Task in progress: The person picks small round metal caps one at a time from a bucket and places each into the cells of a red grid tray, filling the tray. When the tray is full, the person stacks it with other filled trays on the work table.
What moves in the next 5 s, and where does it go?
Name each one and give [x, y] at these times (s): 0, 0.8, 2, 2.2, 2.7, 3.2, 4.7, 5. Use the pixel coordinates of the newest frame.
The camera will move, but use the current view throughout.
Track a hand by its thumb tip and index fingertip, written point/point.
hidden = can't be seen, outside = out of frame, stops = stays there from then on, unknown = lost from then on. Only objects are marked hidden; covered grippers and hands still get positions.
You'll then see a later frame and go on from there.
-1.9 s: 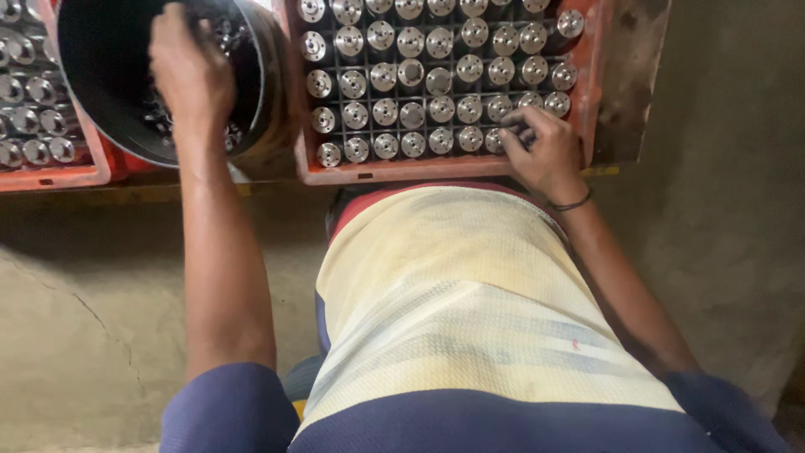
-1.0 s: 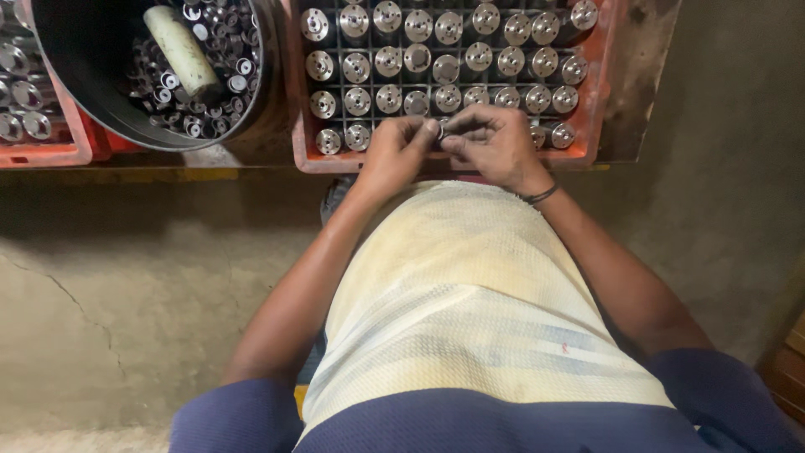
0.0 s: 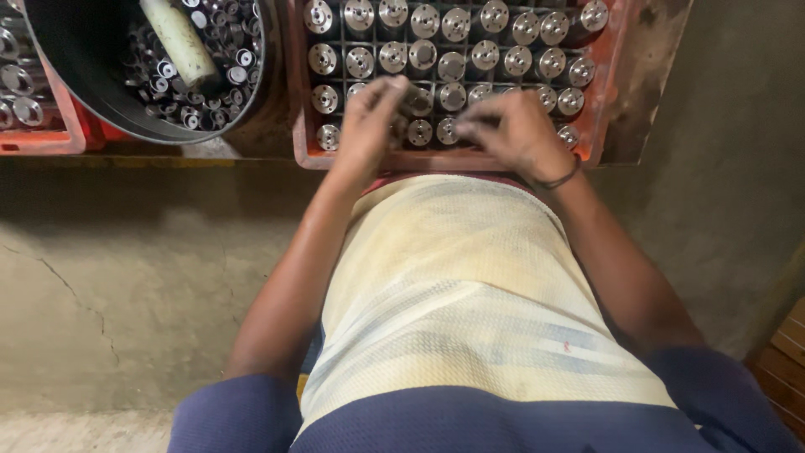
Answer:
left hand: [401, 82]/[415, 99] [410, 101]/[414, 84] [390, 101]/[376, 94] outside [219, 30]/outside [300, 46]/[308, 42] [360, 84]/[358, 65] [369, 73]/[356, 69]
right hand: [456, 129]/[458, 124] [442, 127]/[449, 119] [486, 109]/[488, 107] [499, 124]/[503, 120] [492, 121]/[495, 116] [464, 120]/[461, 110] [441, 47]/[442, 43] [500, 112]/[501, 106]

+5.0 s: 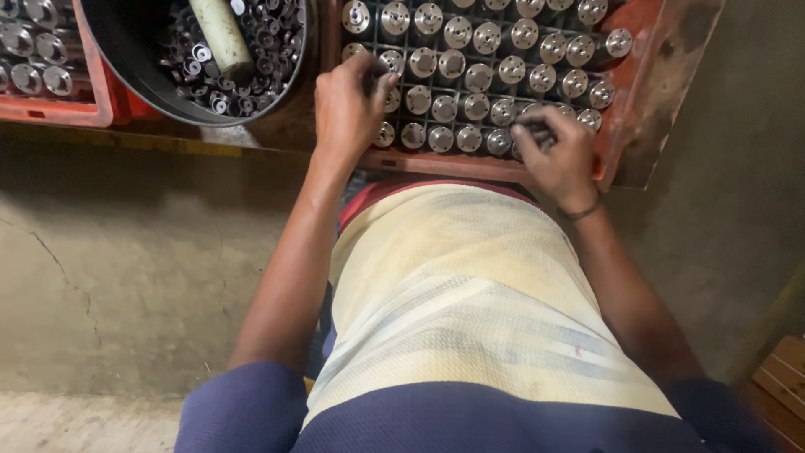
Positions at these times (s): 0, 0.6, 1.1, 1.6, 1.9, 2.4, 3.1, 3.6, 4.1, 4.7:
small round metal cap: hidden hidden hidden hidden hidden hidden [442, 94] [455, 35] stops
left hand: [394, 77]/[382, 72] [391, 54]/[367, 35] [277, 29]/outside outside [459, 107]/[449, 94] [436, 89]/[440, 87] [443, 95]/[451, 103] [410, 66]/[407, 64] [431, 12]/outside [390, 57]/[389, 46]
right hand: [516, 127]/[518, 121] [509, 142]/[515, 133] [503, 139]/[509, 129] [507, 138]/[510, 130] [468, 126]/[466, 112] [492, 35]/[498, 28] [446, 96]/[450, 89] [475, 49]/[452, 37] [478, 90]/[479, 75] [533, 130]/[533, 119]

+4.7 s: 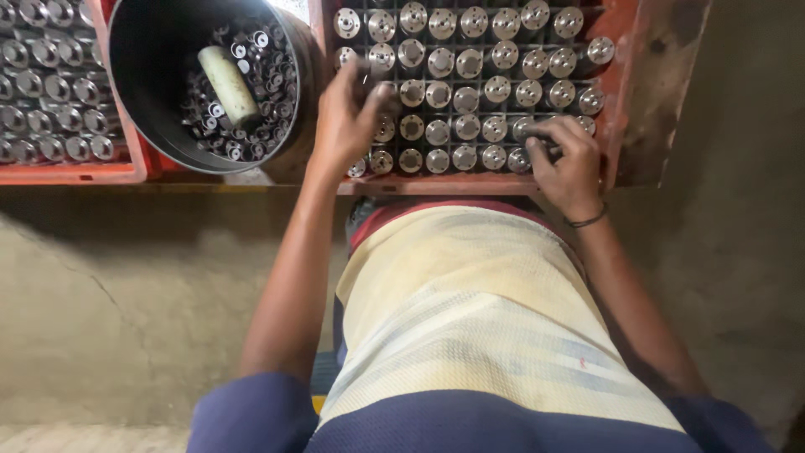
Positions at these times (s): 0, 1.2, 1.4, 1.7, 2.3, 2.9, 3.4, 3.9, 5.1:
left hand: [385, 90]/[383, 79] [383, 131]/[368, 137] [391, 131]/[375, 134] [388, 119]/[380, 118] [286, 39]/[285, 49] [258, 43]/[255, 34] [371, 153]/[369, 151] [374, 149]/[370, 151] [500, 128]/[491, 116]

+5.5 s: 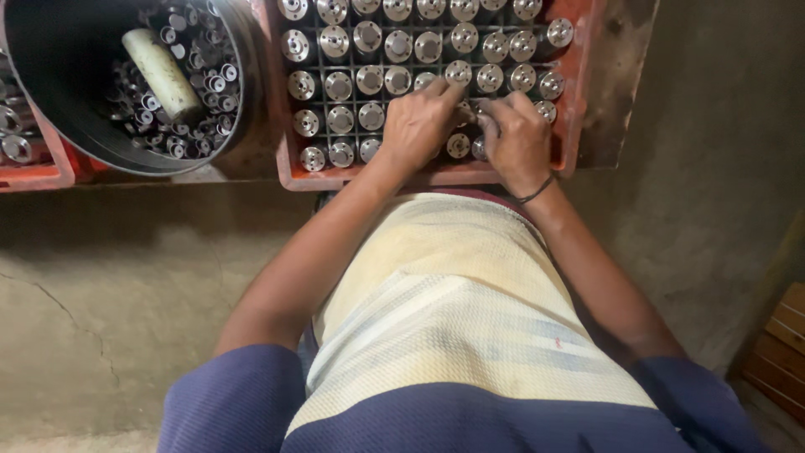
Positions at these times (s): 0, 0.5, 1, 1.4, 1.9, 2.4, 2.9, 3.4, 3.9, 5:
small round metal cap: hidden hidden hidden hidden hidden hidden [462, 117] [479, 131] [487, 140] hidden
left hand: [466, 113]/[454, 98] [464, 94]/[458, 84] unknown
right hand: [485, 116]/[481, 102] [487, 109]/[505, 84] [501, 127]/[512, 127] [506, 123]/[517, 123] [457, 150]/[458, 124] [460, 136]/[475, 133] [478, 137]/[479, 123] [487, 136]/[490, 130] [491, 135]/[512, 125] [490, 96]/[488, 69]

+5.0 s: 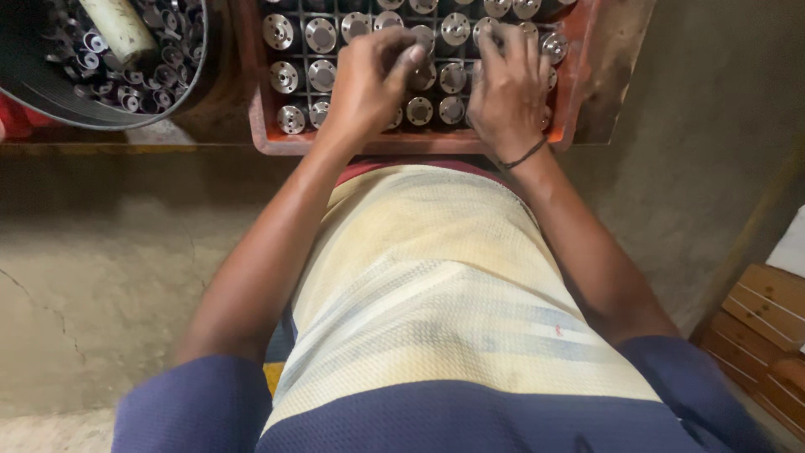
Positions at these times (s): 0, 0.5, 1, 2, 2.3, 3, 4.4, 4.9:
left hand: [425, 52]/[425, 44] [442, 56]/[453, 35] [354, 38]/outside outside [423, 69]/[422, 76] [403, 54]/[419, 59] [408, 57]/[415, 27] [385, 63]/[385, 41]
right hand: [485, 61]/[484, 31] [510, 85]/[510, 72] [510, 86]/[510, 76] [503, 84]/[503, 74] [448, 92]/[448, 71] [518, 32]/outside outside outside

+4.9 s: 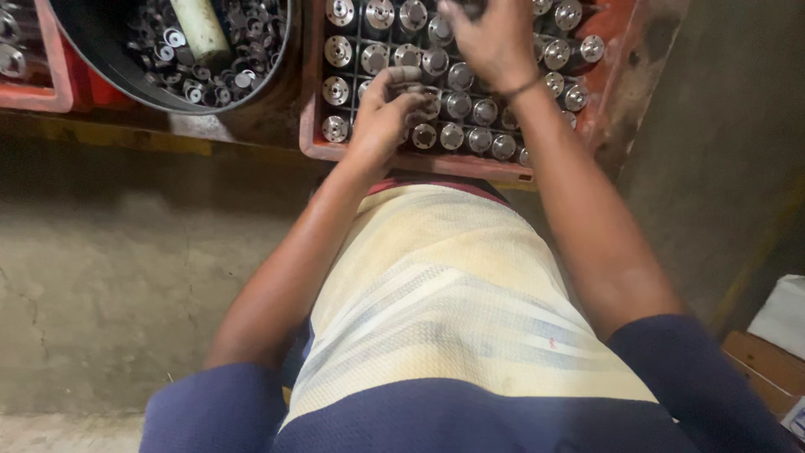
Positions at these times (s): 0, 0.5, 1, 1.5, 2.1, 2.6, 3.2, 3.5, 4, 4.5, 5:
small round metal cap: hidden hidden hidden hidden hidden hidden hidden [430, 126] [411, 58] outside outside
left hand: [418, 93]/[420, 75] [374, 55]/[388, 43] outside [373, 30]/[375, 24] [345, 37]/[337, 11] [254, 68]/[253, 23] [347, 56]/[355, 54] [437, 139]/[434, 153] [364, 59]/[378, 82] [376, 63]/[387, 67] [390, 54]/[402, 67]
right hand: outside [458, 25]/outside [456, 77]/[456, 66] [525, 141]/[526, 130] [528, 144]/[530, 136] [523, 145]/[525, 134] [497, 126]/[493, 117] [433, 122]/[423, 113] unknown

